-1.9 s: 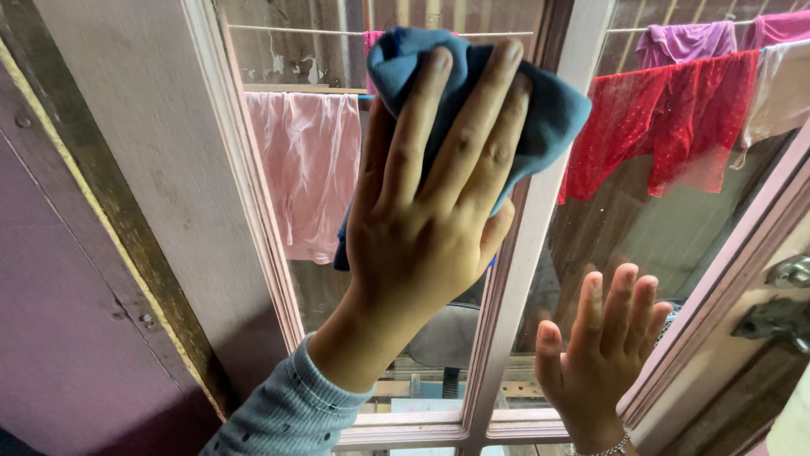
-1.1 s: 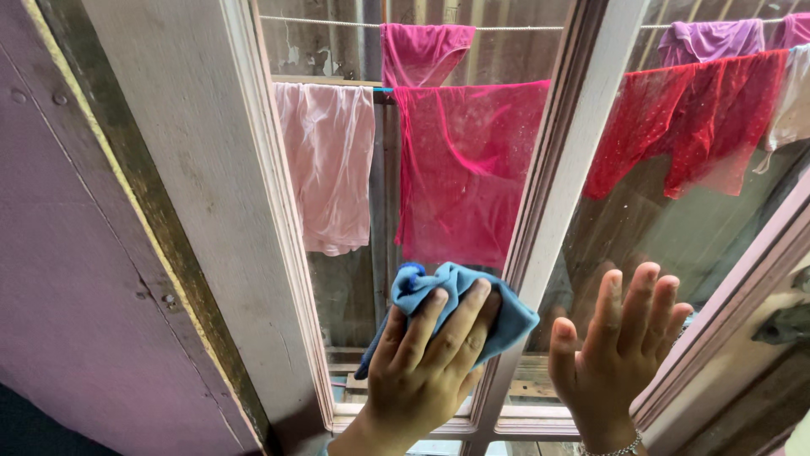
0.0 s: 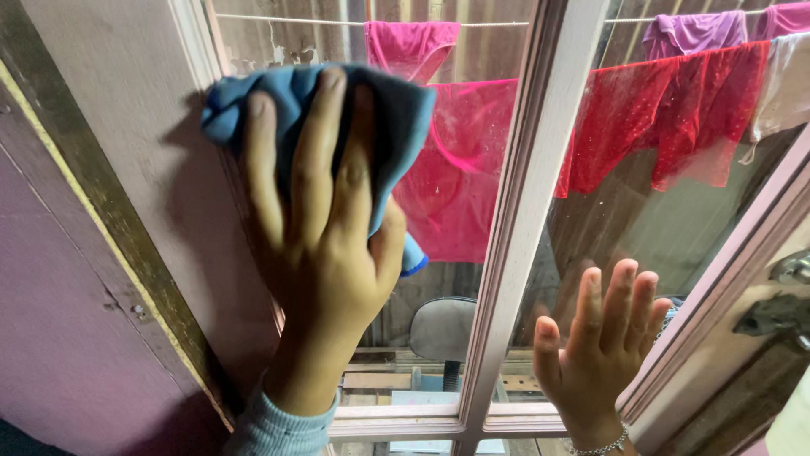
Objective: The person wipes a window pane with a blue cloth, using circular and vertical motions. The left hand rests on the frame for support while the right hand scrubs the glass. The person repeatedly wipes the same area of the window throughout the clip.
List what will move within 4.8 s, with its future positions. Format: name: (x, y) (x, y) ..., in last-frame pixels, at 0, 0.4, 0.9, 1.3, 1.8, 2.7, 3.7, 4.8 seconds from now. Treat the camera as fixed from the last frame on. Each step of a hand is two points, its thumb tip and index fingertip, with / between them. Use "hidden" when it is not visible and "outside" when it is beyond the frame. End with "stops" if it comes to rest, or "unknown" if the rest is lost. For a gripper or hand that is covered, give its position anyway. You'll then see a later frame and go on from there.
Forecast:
blue cloth: (327, 142) (333, 298) (453, 248) (377, 79) (381, 317) (401, 139) (404, 178) (614, 271)
left hand: (383, 182)/(369, 109) (380, 322)/(357, 277) (489, 284)/(492, 221) (426, 139)/(414, 52) (425, 344)/(408, 296) (446, 180)/(449, 104) (435, 233)/(445, 165) (629, 311)/(639, 229)
right hand: (549, 319)/(593, 270) (549, 323)/(593, 272) (548, 321)/(593, 272) (547, 319)/(592, 271) (546, 322)/(592, 274) (550, 323)/(592, 277) (547, 324)/(590, 276) outside/(673, 383)

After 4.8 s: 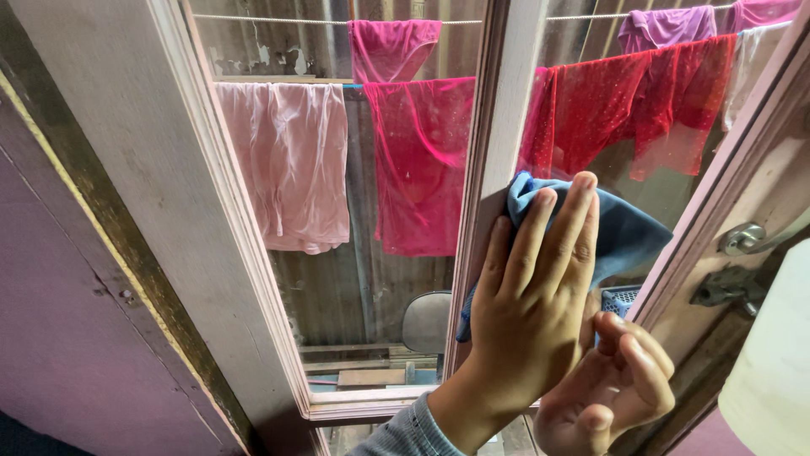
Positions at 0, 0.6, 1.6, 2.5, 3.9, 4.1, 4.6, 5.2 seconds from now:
blue cloth: (570, 238) (592, 232) (588, 195) (575, 213) (587, 259) (605, 234) (596, 188) (630, 200)
left hand: (584, 274)/(590, 199) (606, 328)/(572, 196) (474, 280)/(439, 220) (474, 280)/(441, 219) (440, 275)/(447, 223) (444, 288)/(445, 222) stops
right hand: (612, 414)/(626, 341) (589, 366)/(631, 318) (501, 260)/(530, 213) (497, 278)/(519, 234) (511, 306)/(543, 273) (524, 282)/(568, 240) (506, 250)/(549, 201) (549, 250)/(599, 204)

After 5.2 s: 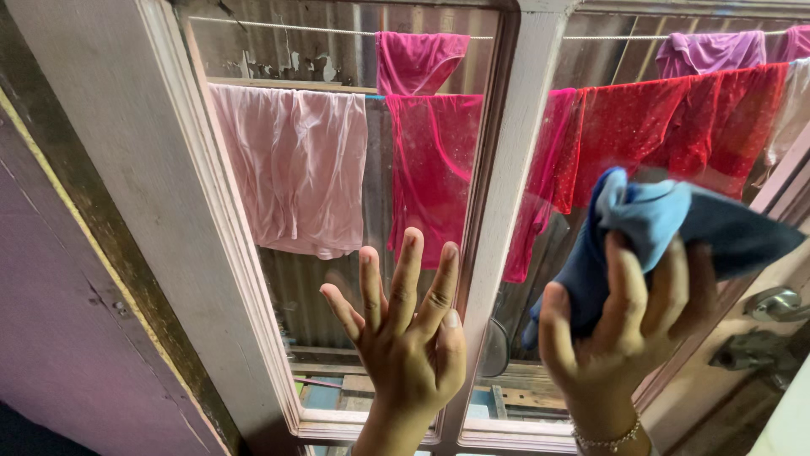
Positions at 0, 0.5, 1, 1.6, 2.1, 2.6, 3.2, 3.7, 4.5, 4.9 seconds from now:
blue cloth: (651, 241) (584, 274) (657, 219) (601, 289) (647, 221) (582, 320) (615, 250) (621, 287) (602, 291) (625, 218)
left hand: (444, 310)/(450, 251) (454, 306)/(453, 252) (442, 308)/(450, 252) (452, 305)/(452, 253) (445, 315)/(448, 250) (445, 311)/(452, 250) (442, 307)/(452, 250) (440, 320)/(448, 249) (464, 318)/(450, 252) (473, 318)/(451, 253)
right hand: (558, 286)/(615, 243) (494, 322)/(528, 283) (561, 271)/(623, 230) (514, 335)/(550, 303) (548, 277)/(607, 227) (509, 359)/(538, 330) (514, 302)/(561, 257) (533, 325)/(583, 289) (516, 334)/(559, 301) (521, 280)/(577, 230)

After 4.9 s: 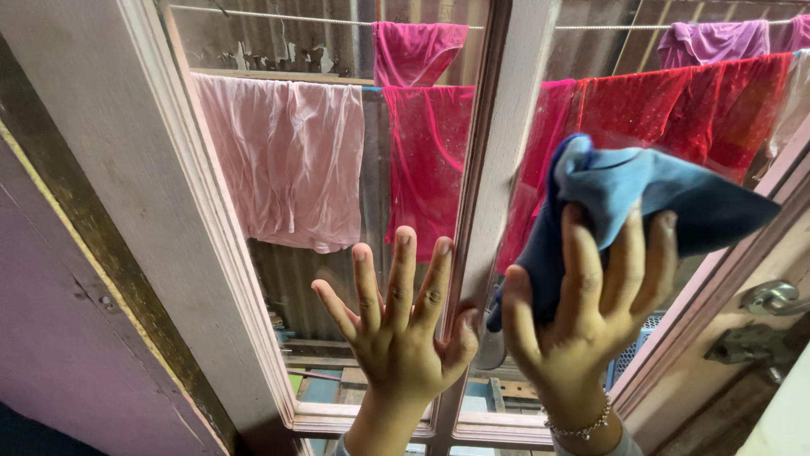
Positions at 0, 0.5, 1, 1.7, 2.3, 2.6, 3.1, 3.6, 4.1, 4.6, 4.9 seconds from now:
blue cloth: (620, 210) (584, 314) (583, 263) (567, 356) (573, 345) (628, 287) (600, 287) (609, 277) (578, 291) (652, 218) (599, 307)
left hand: (466, 311)/(444, 246) (464, 306)/(444, 245) (464, 308)/(444, 246) (468, 309)/(444, 250) (458, 327)/(435, 271) stops
right hand: (515, 273)/(571, 223) (508, 354)/(546, 324) (494, 319)/(533, 279) (496, 386)/(527, 359) (505, 374)/(542, 347) (547, 323)/(596, 287) (515, 328)/(560, 293) (533, 320)/(572, 283) (508, 336)/(538, 302) (564, 281)/(604, 230) (532, 342)/(558, 313)

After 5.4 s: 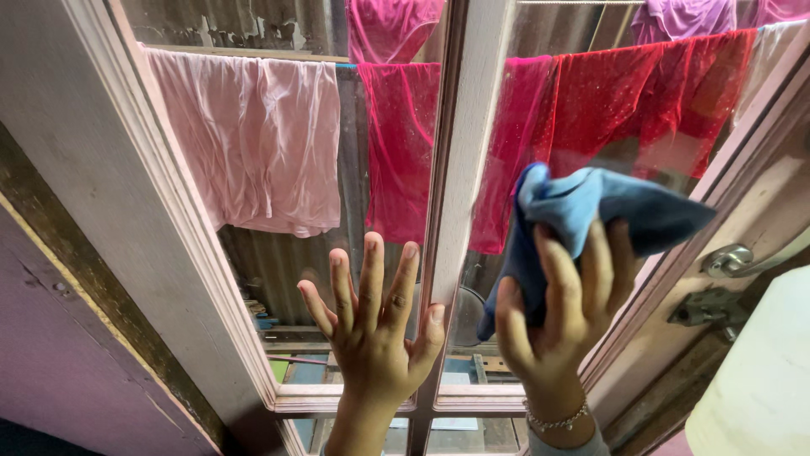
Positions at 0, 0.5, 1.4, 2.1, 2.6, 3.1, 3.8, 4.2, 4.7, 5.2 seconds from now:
blue cloth: (590, 225) (594, 271) (608, 257) (575, 295) (540, 299) (556, 249) (598, 221) (552, 250) (562, 160) (586, 290)
right hand: (512, 279)/(546, 232) (528, 307)/(561, 270) (536, 295)/(572, 257) (514, 326)/(546, 296) (487, 334)/(501, 310) (491, 303)/(511, 265) (520, 269)/(557, 225) (489, 294)/(505, 260) (483, 238)/(508, 174) (522, 323)/(553, 286)

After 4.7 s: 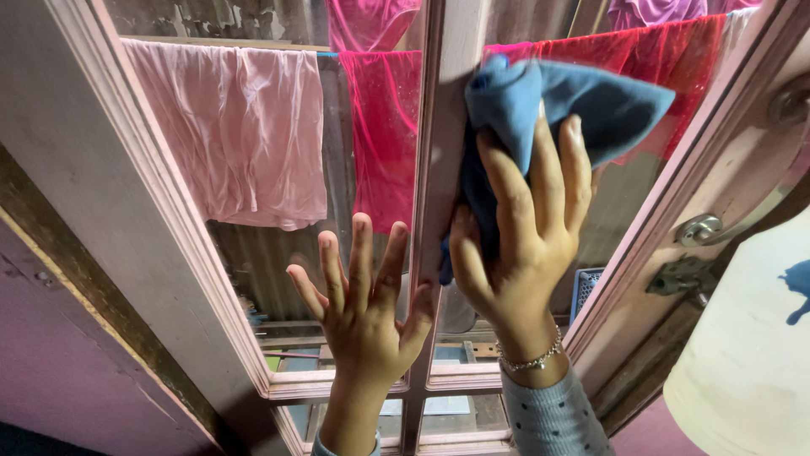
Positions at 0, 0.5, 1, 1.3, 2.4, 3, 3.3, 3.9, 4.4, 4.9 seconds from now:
blue cloth: (544, 132) (570, 262) (554, 187) (593, 137) (569, 240) (590, 236) (605, 205) (575, 257) (578, 183) (585, 213)
left hand: (428, 286)/(398, 230) (423, 284)/(397, 228) (444, 259)/(399, 208) (403, 230)/(398, 191) (412, 238)/(387, 178) (426, 250)/(395, 187) stops
right hand: (469, 213)/(492, 148) (510, 298)/(539, 260) (481, 246)/(505, 198) (520, 207)/(547, 150) (511, 280)/(533, 248) (531, 275)/(550, 233) (542, 251)/(566, 204) (520, 293)/(537, 260) (504, 247)/(525, 199) (527, 259)/(547, 218)

